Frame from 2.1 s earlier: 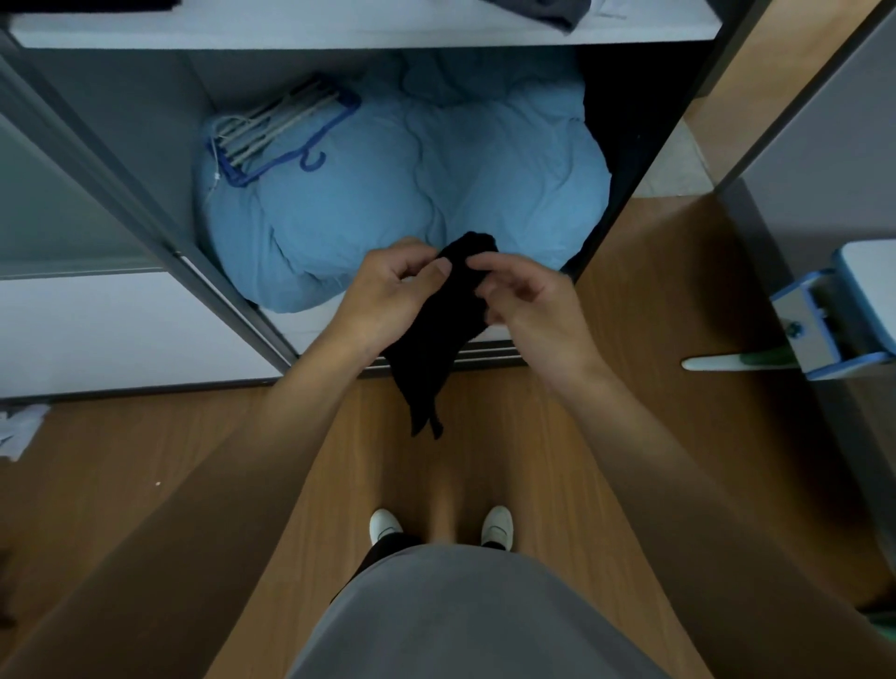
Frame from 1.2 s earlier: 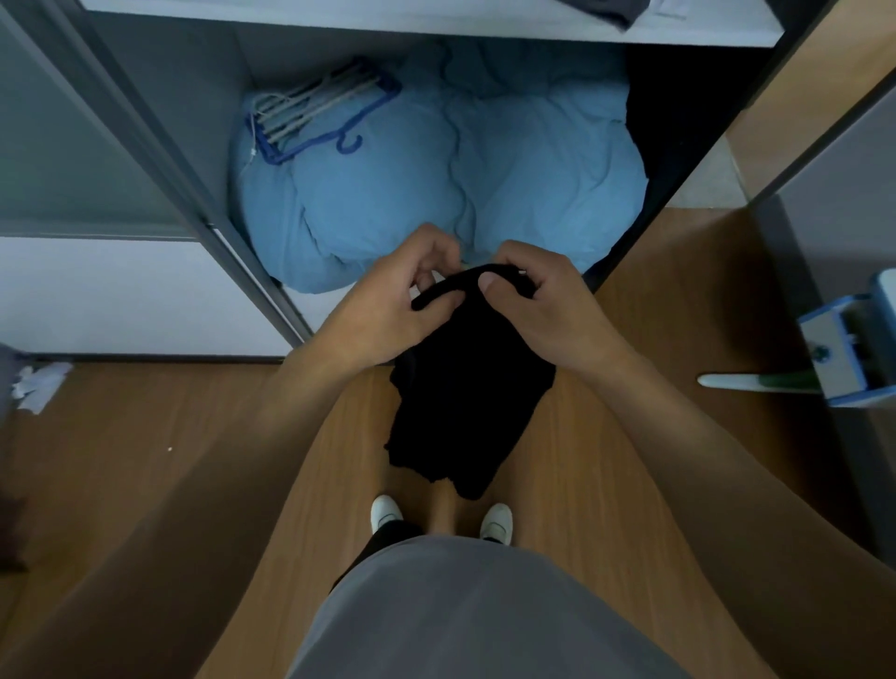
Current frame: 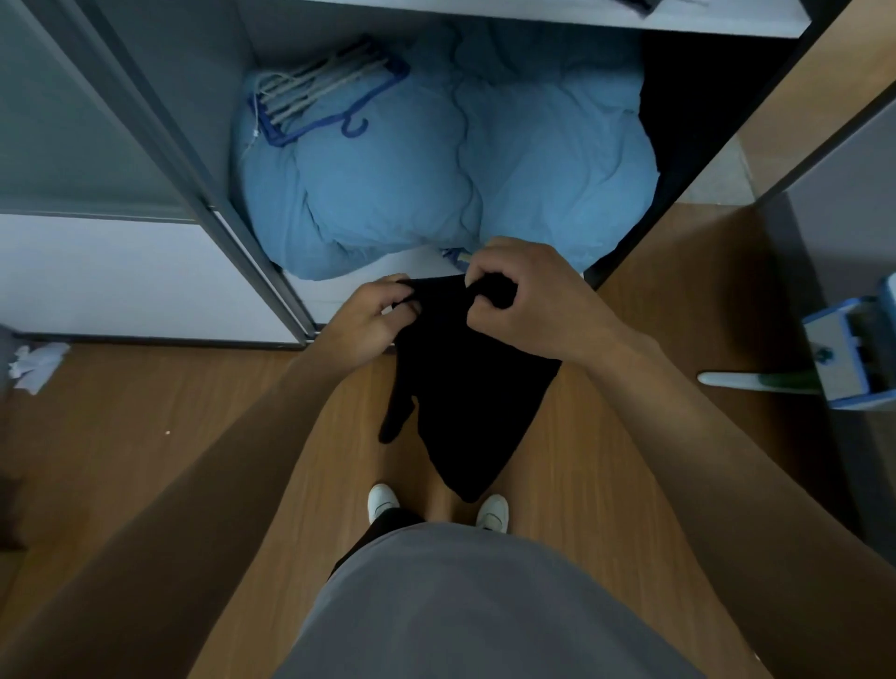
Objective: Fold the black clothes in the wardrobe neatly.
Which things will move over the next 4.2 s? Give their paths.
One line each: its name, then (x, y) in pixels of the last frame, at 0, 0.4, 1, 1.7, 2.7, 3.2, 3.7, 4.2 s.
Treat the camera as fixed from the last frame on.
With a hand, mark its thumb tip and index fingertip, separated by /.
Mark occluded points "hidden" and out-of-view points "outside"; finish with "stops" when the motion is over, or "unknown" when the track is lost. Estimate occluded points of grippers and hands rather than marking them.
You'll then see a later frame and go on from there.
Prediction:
black garment: (469, 378) (432, 367) (443, 349) (459, 370) (433, 348) (457, 364) (471, 353) (434, 321)
left hand: (414, 307)/(406, 327) (388, 301)/(390, 320) (399, 294)/(411, 307) (418, 379)/(424, 377) (333, 349)/(366, 343) (371, 336)/(368, 339) (374, 332)/(365, 327) (343, 278)/(338, 277)
right hand: (474, 298)/(473, 294) (464, 315)/(467, 332) (484, 302)/(512, 318) (463, 275)/(462, 300) (531, 268)/(494, 270) (497, 265)/(526, 302) (504, 277)/(507, 291) (528, 263)/(510, 277)

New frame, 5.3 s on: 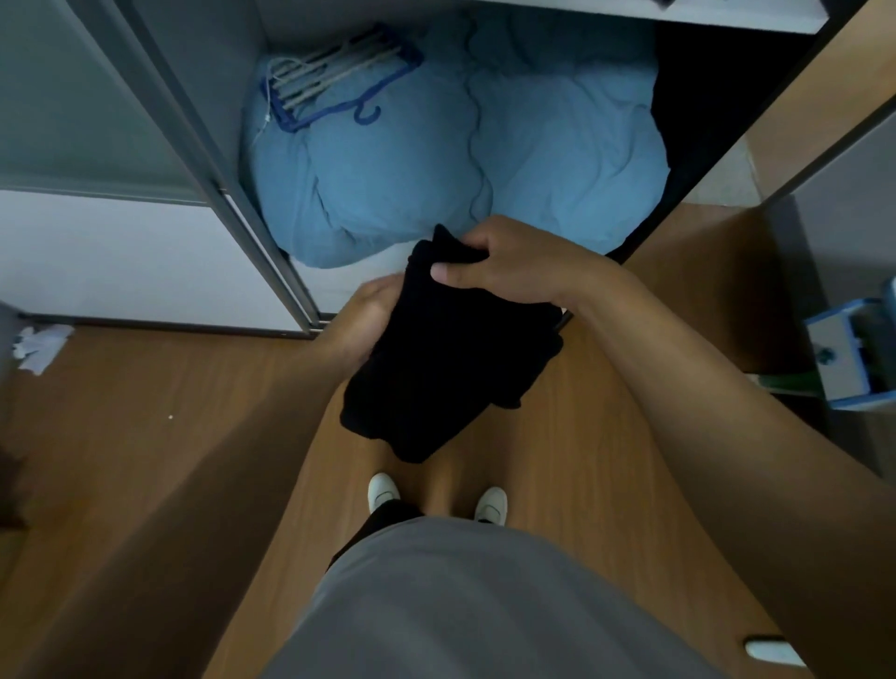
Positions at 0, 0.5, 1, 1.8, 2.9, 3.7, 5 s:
black garment: (445, 347) (479, 350) (490, 321) (480, 355) (471, 347) (471, 348) (458, 324)
left hand: (423, 270)/(445, 282) (442, 273)/(451, 300) (450, 283)/(457, 290) (449, 279)/(455, 298) (426, 281)/(431, 296) (418, 296)/(424, 313) (434, 294)/(436, 293)
right hand: (430, 272)/(459, 290) (503, 246)/(488, 267) (605, 246)/(548, 251) (504, 325)/(493, 303) (525, 320)/(516, 327) (553, 322)/(528, 299) (496, 272)/(475, 259)

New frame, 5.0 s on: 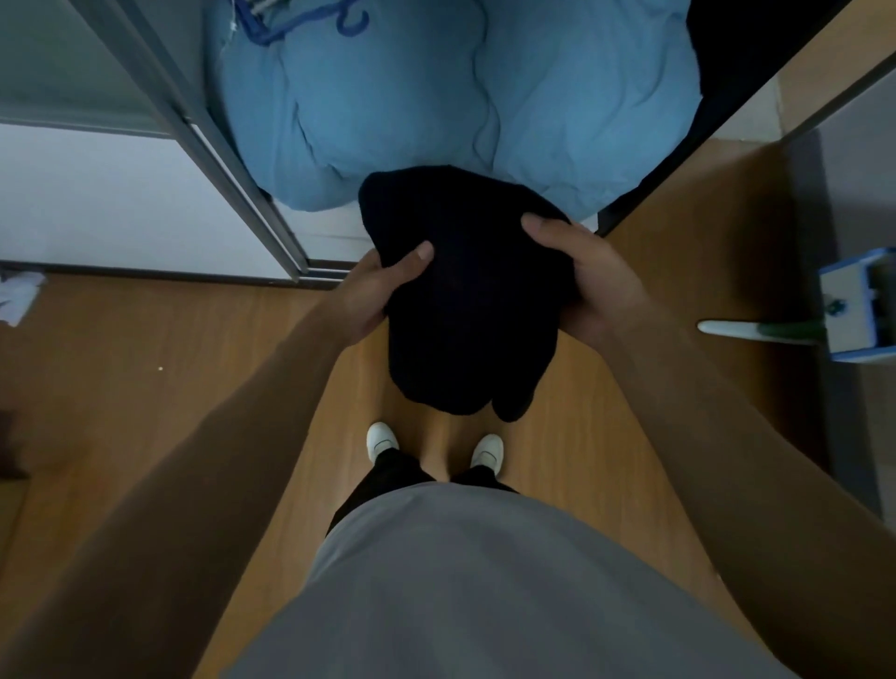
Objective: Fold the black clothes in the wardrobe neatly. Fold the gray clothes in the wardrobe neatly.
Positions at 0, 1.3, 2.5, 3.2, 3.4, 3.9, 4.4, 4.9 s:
black garment: (469, 287) (323, 201) outside outside outside outside stops
left hand: (440, 251)/(440, 247) (238, 205)/(239, 117) unknown
right hand: (516, 226)/(490, 210) (396, 201)/(392, 168) outside outside outside outside outside outside

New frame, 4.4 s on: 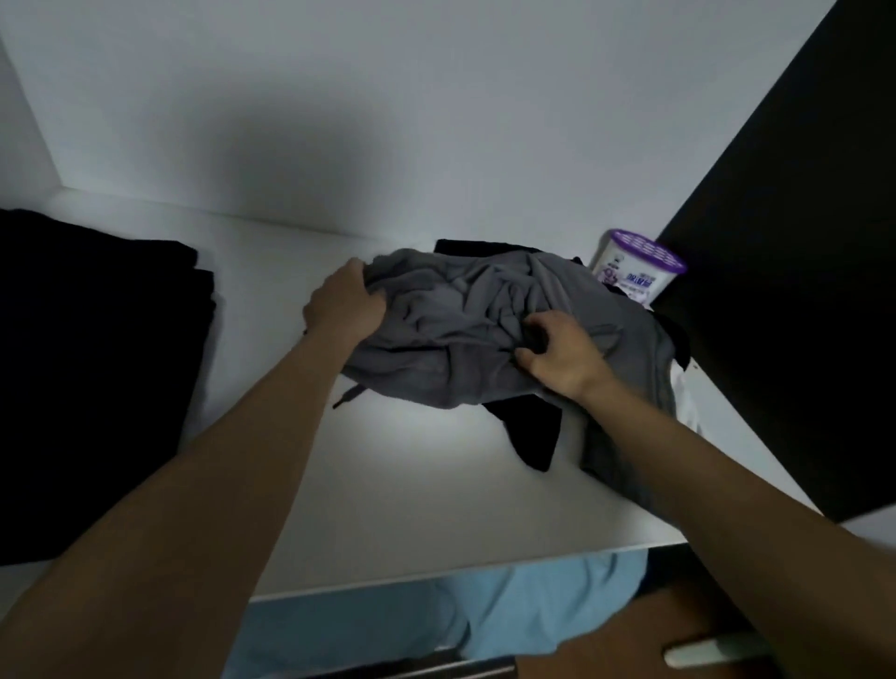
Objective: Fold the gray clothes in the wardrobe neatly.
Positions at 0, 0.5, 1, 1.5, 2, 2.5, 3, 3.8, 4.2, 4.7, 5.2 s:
gray sweatpants: (483, 325) (520, 427) outside outside hidden hidden hidden hidden hidden hidden hidden
left hand: (378, 287)/(365, 284) (464, 441)/(473, 423) outside outside outside outside outside unknown
right hand: (513, 354)/(526, 323) (594, 355)/(602, 335) outside outside outside unknown

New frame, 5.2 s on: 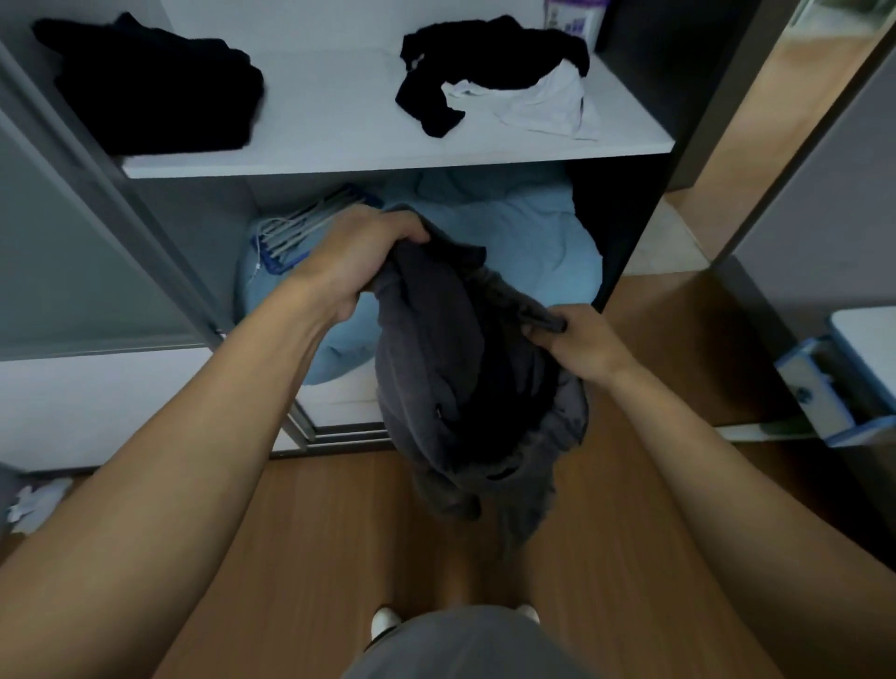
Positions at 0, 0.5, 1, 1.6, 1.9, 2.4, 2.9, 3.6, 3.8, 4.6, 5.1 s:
gray sweatpants: (473, 371) (446, 369) (438, 377) (448, 382) (443, 397) (440, 386) (446, 396) (447, 388) (448, 384) (420, 392) (409, 379)
left hand: (428, 239)/(427, 246) (452, 240)/(428, 256) (443, 252)/(422, 271) (430, 249)/(416, 264) (321, 341)/(316, 330) (319, 325)/(338, 306) (410, 281)/(424, 242) (447, 334)/(450, 321) (418, 346)/(414, 355) (378, 343)/(397, 332) (369, 302)/(370, 309)
right hand: (525, 329)/(552, 346) (518, 393)/(543, 412) (448, 407)/(455, 410) (516, 430)/(497, 430) (593, 336)/(584, 316) (568, 327)/(540, 309) (497, 309)/(459, 263) (480, 307)/(459, 279) (491, 315)/(454, 287) (472, 312)/(470, 305) (451, 354)/(455, 284)

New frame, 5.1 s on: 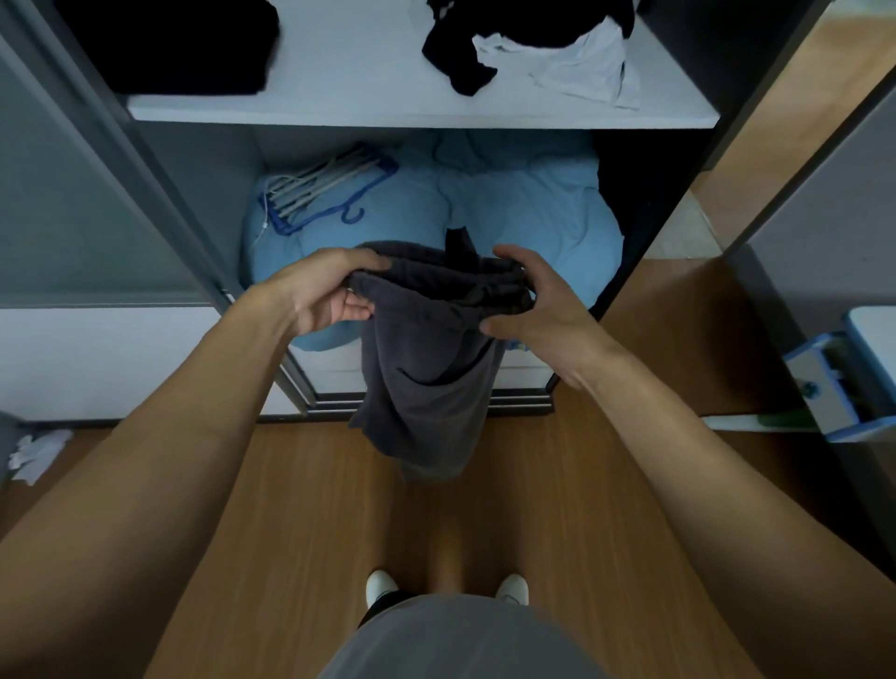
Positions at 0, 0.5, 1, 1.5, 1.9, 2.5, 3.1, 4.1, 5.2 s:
gray sweatpants: (434, 353) (458, 338) (504, 353) (498, 403) (503, 421) (455, 431) (471, 424) (478, 448) (453, 388)
left hand: (396, 270)/(396, 277) (406, 275)/(404, 267) (473, 311)/(479, 295) (463, 296)/(479, 313) (488, 409)/(484, 387) (430, 353)/(445, 370) (428, 370)/(449, 374) (412, 413)/(435, 408) (402, 341)/(400, 329)
right hand: (481, 329)/(489, 256) (521, 266)/(524, 253) (572, 249)/(555, 264) (537, 360)/(540, 334) (526, 354)/(515, 354) (499, 405)/(494, 386) (583, 334)/(523, 363) (562, 371)/(527, 377) (522, 335)/(490, 348)

